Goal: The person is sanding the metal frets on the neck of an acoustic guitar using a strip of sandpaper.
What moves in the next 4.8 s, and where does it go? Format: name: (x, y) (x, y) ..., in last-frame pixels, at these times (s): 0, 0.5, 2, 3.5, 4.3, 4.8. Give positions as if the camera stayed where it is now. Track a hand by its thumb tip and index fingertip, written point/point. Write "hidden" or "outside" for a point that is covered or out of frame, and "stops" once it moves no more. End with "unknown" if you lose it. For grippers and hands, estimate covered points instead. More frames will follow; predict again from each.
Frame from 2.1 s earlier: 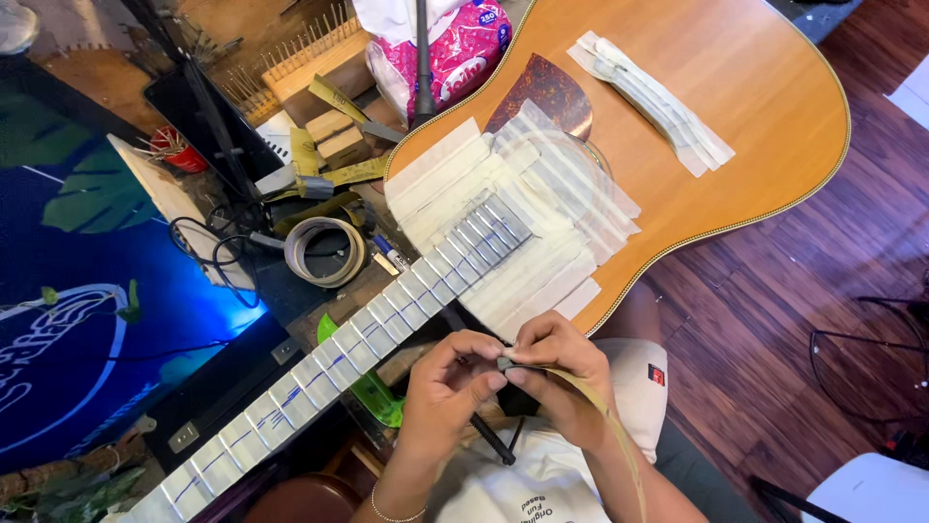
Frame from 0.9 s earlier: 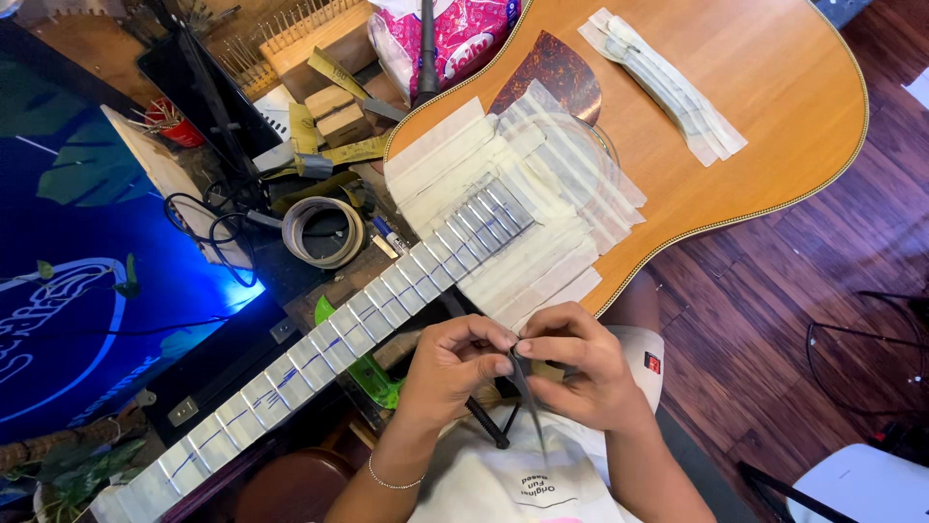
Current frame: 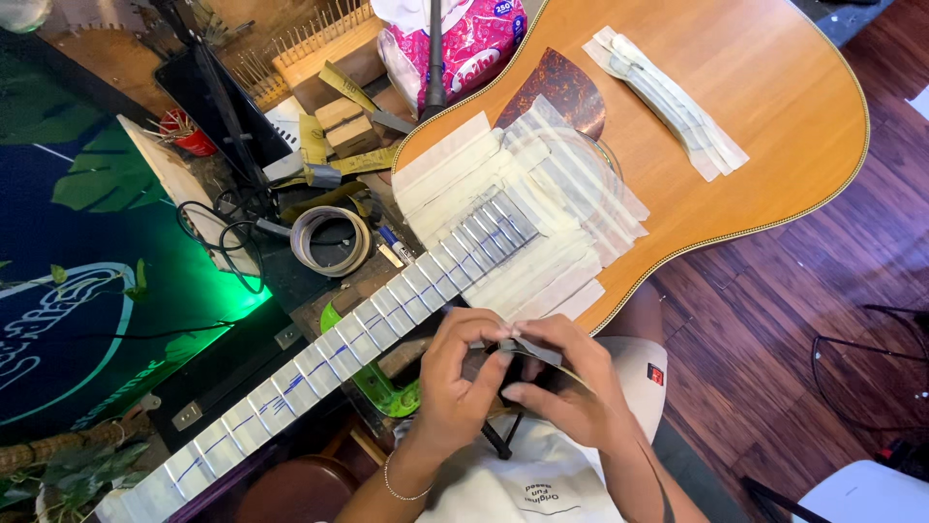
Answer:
yellow 600-grit sandpaper strip: (588, 389) (599, 343) (651, 367) (568, 309) (543, 243) (545, 242)
left hand: (502, 348)/(503, 336) (527, 371)/(543, 375) (531, 355)/(531, 347) (379, 337)/(360, 296) (374, 339)/(363, 306) (377, 341)/(365, 306)
right hand: (508, 391)/(522, 329) (549, 350)/(548, 359) (542, 348)/(538, 338) (481, 273)/(486, 265) (463, 263)/(469, 248) (466, 268)/(473, 248)

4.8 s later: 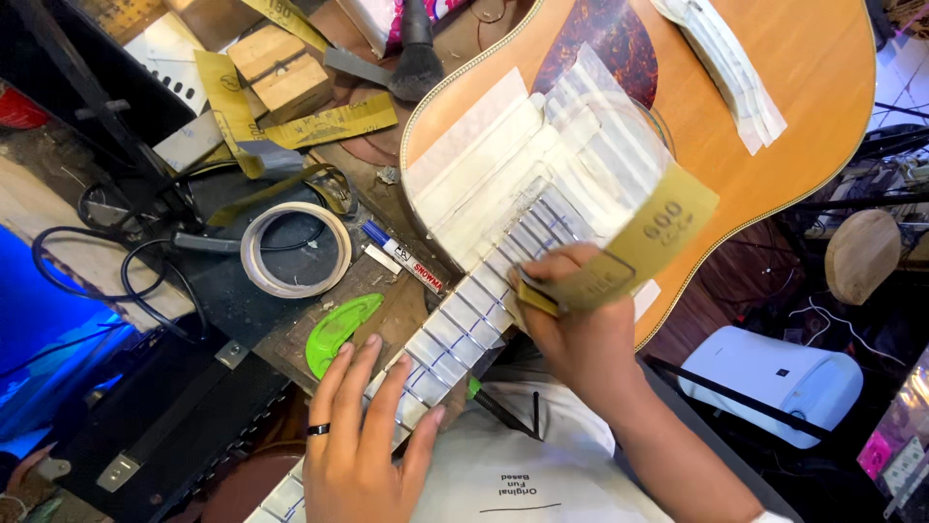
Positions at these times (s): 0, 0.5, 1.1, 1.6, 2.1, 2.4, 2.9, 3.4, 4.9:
yellow 600-grit sandpaper strip: (627, 259) (590, 225) (650, 288) (646, 273) (632, 261) (532, 190) (524, 230) (544, 262) (648, 304)
left hand: (434, 404)/(407, 361) (438, 402)/(410, 360) (445, 399)/(414, 354) (449, 400)/(418, 355) stops
right hand: (517, 287)/(530, 266) (516, 280)/(525, 263) (536, 297)/(548, 287) (535, 299)/(549, 285) (536, 296)/(545, 281) (498, 255)/(504, 238) (515, 270)/(514, 257) (521, 283)/(523, 262) (537, 297)/(553, 292)

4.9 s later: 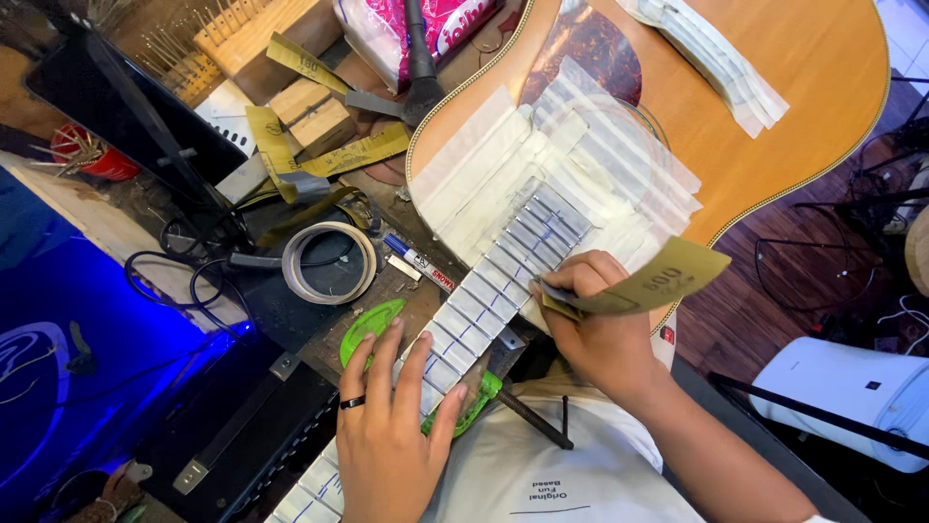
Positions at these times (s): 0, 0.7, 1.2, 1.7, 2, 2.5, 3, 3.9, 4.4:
yellow 600-grit sandpaper strip: (642, 288) (542, 195) (571, 246) (607, 268) (589, 209) (571, 201) (526, 183) (670, 268) (689, 320)
left hand: (460, 385)/(428, 339) (461, 388)/(430, 341) (463, 387)/(430, 341) (462, 386)/(429, 339) (462, 385)/(431, 338) (462, 383)/(431, 336) (463, 381)/(432, 335) (465, 380)/(433, 335) (546, 398)/(528, 368)
right hand: (535, 288)/(549, 282) (507, 260)/(521, 248) (518, 270)/(522, 262) (533, 285)/(541, 271) (527, 274)/(530, 273) (519, 276)/(522, 257) (503, 261)/(509, 240) (571, 302)/(577, 300) (581, 340)/(576, 333)

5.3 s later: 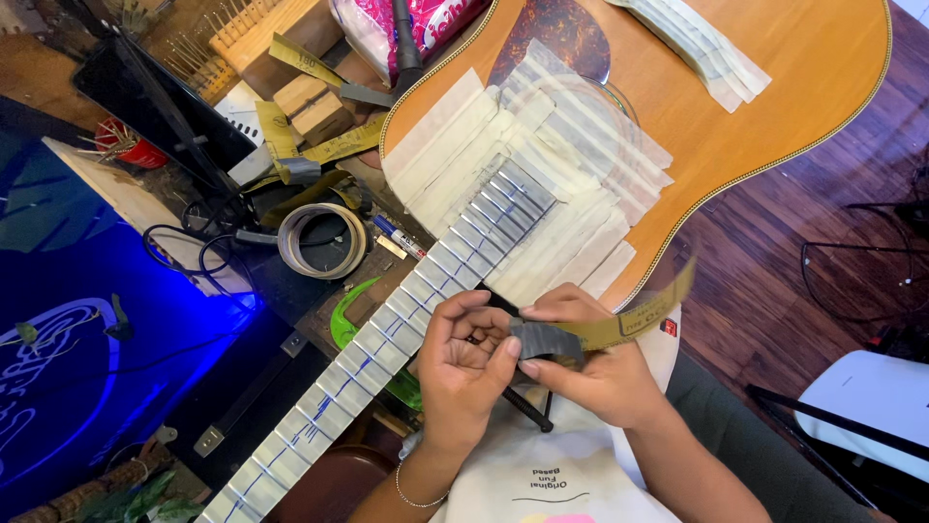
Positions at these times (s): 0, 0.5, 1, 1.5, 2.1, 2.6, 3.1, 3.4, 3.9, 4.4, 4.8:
yellow 600-grit sandpaper strip: (610, 331) (625, 373) (625, 358) (628, 329) (650, 322) (645, 266) (608, 290) (602, 287) (532, 319) (508, 290) (455, 282)
left hand: (514, 342)/(485, 298) (527, 349)/(503, 304) (525, 337)/(493, 315) (521, 344)/(481, 317) (535, 341)/(497, 304) (444, 324)/(422, 283) (449, 327)/(439, 293) (440, 325)/(438, 297) (436, 326)/(433, 296) (443, 325)/(434, 296) (429, 336)/(429, 308)
right hand: (523, 365)/(525, 314) (537, 364)/(540, 327) (530, 364)/(530, 309) (536, 333)/(536, 323) (536, 335)/(537, 311) (518, 275)/(520, 266) (503, 265)/(502, 250) (501, 260)/(507, 252) (469, 239)/(475, 231) (476, 241)/(482, 233) (461, 220)/(461, 218)

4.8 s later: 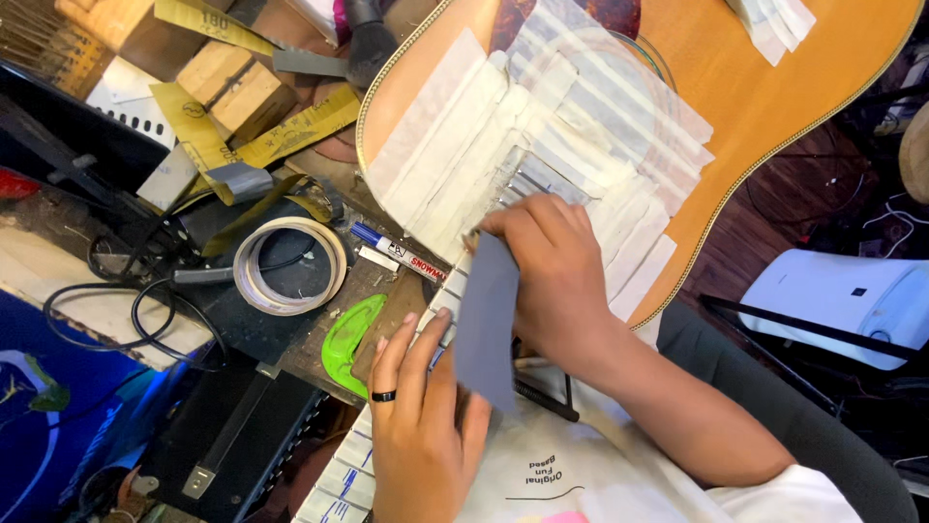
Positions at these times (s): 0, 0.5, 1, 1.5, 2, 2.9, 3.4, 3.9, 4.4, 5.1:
yellow 600-grit sandpaper strip: (489, 317) (505, 300) (535, 265) (531, 243) (594, 205) (512, 196) (519, 211) (548, 215) (585, 241) (599, 218)
left hand: (468, 385)/(461, 350) (484, 373)/(466, 340) stops
right hand: (484, 237)/(485, 237) (513, 283)/(479, 244) (473, 245)/(486, 244) (478, 241)/(491, 240) (495, 246)/(507, 245) (475, 224)/(491, 230) (482, 232)/(496, 233) (484, 241)/(504, 253) (503, 251)/(513, 257) (502, 254)/(509, 262)

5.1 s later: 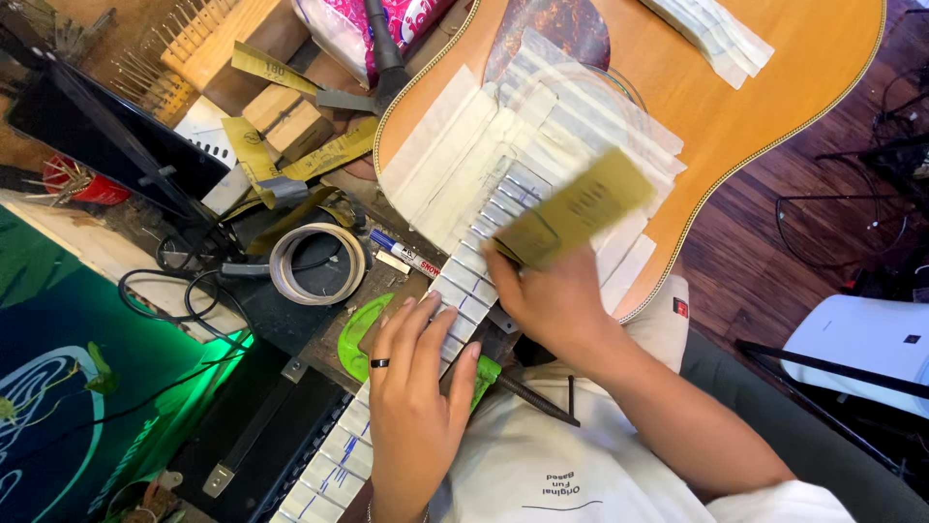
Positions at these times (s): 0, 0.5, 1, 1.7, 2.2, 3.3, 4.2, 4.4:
yellow 600-grit sandpaper strip: (573, 211) (619, 259) (608, 250) (585, 243) (584, 244) (591, 257) (434, 178) (589, 239)
right hand: (489, 242)/(496, 252) (508, 258)/(521, 260) (506, 257)/(520, 258) (494, 247)/(511, 244) (495, 247)/(510, 246) (499, 250)/(514, 249) (466, 235)/(484, 234) (505, 254)/(520, 273)

